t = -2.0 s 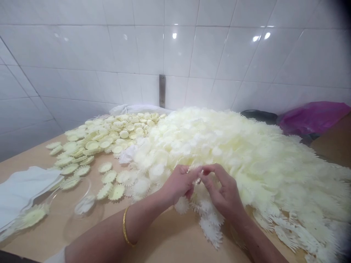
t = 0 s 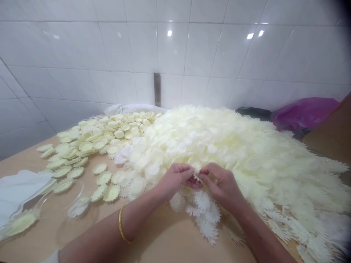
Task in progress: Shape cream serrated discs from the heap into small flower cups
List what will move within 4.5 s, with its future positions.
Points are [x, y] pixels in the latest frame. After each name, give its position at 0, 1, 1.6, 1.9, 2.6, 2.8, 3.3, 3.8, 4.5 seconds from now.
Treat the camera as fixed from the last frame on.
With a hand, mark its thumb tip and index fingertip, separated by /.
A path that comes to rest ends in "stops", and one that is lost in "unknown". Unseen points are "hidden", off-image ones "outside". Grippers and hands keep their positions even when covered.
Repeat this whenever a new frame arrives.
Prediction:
small stack of cream serrated discs: [196, 175] [196, 174] [186, 164] [192, 168] [196, 171] [197, 172] [195, 173] [197, 174] [199, 174]
left hand: [199, 170]/[200, 179] [199, 171]/[194, 175] [186, 164]/[183, 169] [193, 165]/[190, 173] [196, 168]/[200, 177] [197, 169]/[200, 178] [198, 174]/[197, 177] [200, 176]/[196, 179] [198, 170]/[200, 179]
right hand: [202, 174]/[201, 179] [204, 171]/[201, 177] [230, 157]/[232, 160] [214, 164]/[213, 169] [203, 172]/[199, 177] [204, 172]/[201, 179] [201, 172]/[198, 175] [203, 172]/[201, 180] [205, 174]/[203, 181]

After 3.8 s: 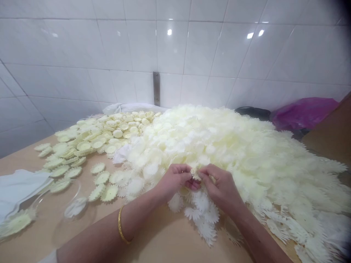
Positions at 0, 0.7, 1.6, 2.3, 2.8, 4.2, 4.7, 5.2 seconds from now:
thin cream serrated disc layers: hidden hidden hidden hidden hidden hidden [210, 166] [200, 171]
left hand: [198, 176]/[194, 179] [197, 170]/[198, 179] [195, 172]/[195, 178] [198, 172]/[195, 180] [194, 170]/[191, 176] [197, 175]/[193, 179] [195, 171]/[191, 175] [199, 172]/[197, 169]
right hand: [202, 172]/[199, 180] [203, 174]/[201, 181] [200, 172]/[201, 180] [202, 172]/[198, 181] [211, 165]/[212, 175] [202, 169]/[201, 178] [217, 160]/[219, 172] [205, 167]/[205, 177]

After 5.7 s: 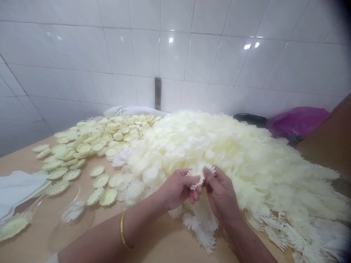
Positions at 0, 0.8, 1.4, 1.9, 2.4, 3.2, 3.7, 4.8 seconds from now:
small stack of cream serrated discs: [194, 180] [187, 185] [188, 181] [187, 179] [184, 180] [182, 179] [186, 183] [185, 184]
thin cream serrated disc layers: [209, 171] [199, 177] [198, 179] [197, 178] [198, 177] [195, 178] [199, 181] [196, 177]
left hand: [203, 179]/[200, 182] [197, 171]/[197, 180] [198, 174]/[195, 183] [197, 172]/[196, 179] [193, 170]/[189, 178] [189, 163]/[190, 174] [199, 175]/[195, 181] [194, 168]/[193, 183]
right hand: [203, 170]/[206, 180] [208, 180]/[196, 175] [201, 174]/[205, 186] [199, 173]/[215, 187] [204, 173]/[209, 182] [204, 176]/[200, 179] [199, 174]/[205, 183] [205, 179]/[196, 178]

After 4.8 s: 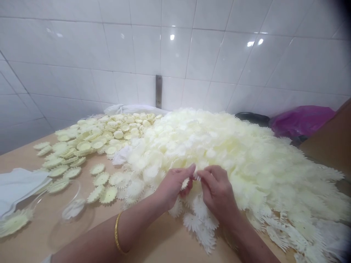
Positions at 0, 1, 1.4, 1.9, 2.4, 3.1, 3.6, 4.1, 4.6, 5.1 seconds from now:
small stack of cream serrated discs: [185, 183] [181, 174] [182, 175] [185, 180] [186, 176] [191, 178] [189, 181] [191, 182] [189, 182] [193, 175]
left hand: [195, 166]/[193, 182] [197, 173]/[186, 178] [193, 167]/[187, 178] [192, 171]/[190, 171] [198, 173]/[191, 177] [200, 177]/[193, 188] [194, 166]/[189, 187] [195, 167]/[198, 192] [193, 166]/[193, 186] [197, 174]/[192, 182]
right hand: [206, 178]/[196, 177] [202, 177]/[199, 171] [206, 170]/[209, 181] [217, 167]/[215, 164] [205, 175]/[201, 176] [203, 175]/[200, 175] [198, 181]/[192, 183] [202, 184]/[197, 191] [197, 182]/[195, 185] [202, 176]/[199, 185]

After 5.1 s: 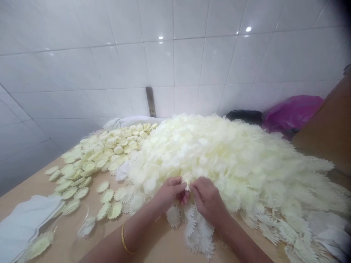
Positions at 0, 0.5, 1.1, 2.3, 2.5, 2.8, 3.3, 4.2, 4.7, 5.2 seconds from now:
small stack of cream serrated discs: [187, 186] [188, 186] [189, 189] [190, 185] [189, 184] [188, 185] [185, 179] [186, 182] [183, 179] [180, 174]
left hand: [190, 184]/[186, 192] [189, 181]/[187, 194] [190, 182]/[190, 197] [191, 189]/[190, 193] [192, 187]/[190, 192] [191, 188]/[184, 188] [184, 182]/[183, 187] [186, 186]/[185, 191] [182, 182]/[179, 186] [180, 177]/[178, 184]
right hand: [194, 186]/[193, 194] [195, 185]/[191, 190] [196, 190]/[193, 197] [195, 185]/[196, 192] [195, 184]/[195, 192] [195, 186]/[195, 193] [197, 184]/[198, 191] [195, 187]/[193, 194] [198, 183]/[199, 191] [201, 181]/[202, 183]

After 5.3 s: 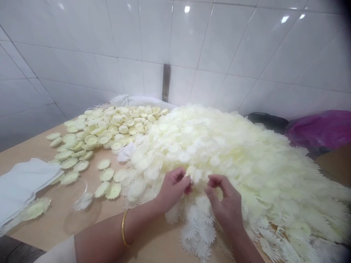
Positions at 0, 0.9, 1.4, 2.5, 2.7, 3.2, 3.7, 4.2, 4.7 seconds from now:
small stack of cream serrated discs: [192, 175] [197, 182] [194, 177] [196, 180] [195, 180] [198, 185] stops
thin cream serrated disc: hidden [208, 182] [206, 202] [206, 202] [206, 202] hidden hidden hidden hidden
left hand: [191, 180]/[188, 186] [196, 184]/[192, 188] [196, 180]/[189, 185] [198, 181]/[191, 186] [198, 181]/[193, 185] [201, 184]/[202, 194] [201, 187]/[202, 194] [201, 188]/[202, 193] [200, 187]/[198, 191]
right hand: [204, 185]/[208, 180] [220, 179]/[220, 191] [217, 181]/[217, 176] [224, 175]/[230, 188] [219, 181]/[224, 175] [205, 187]/[199, 189] [207, 188]/[200, 192] [205, 190]/[200, 196] [207, 188]/[202, 194]

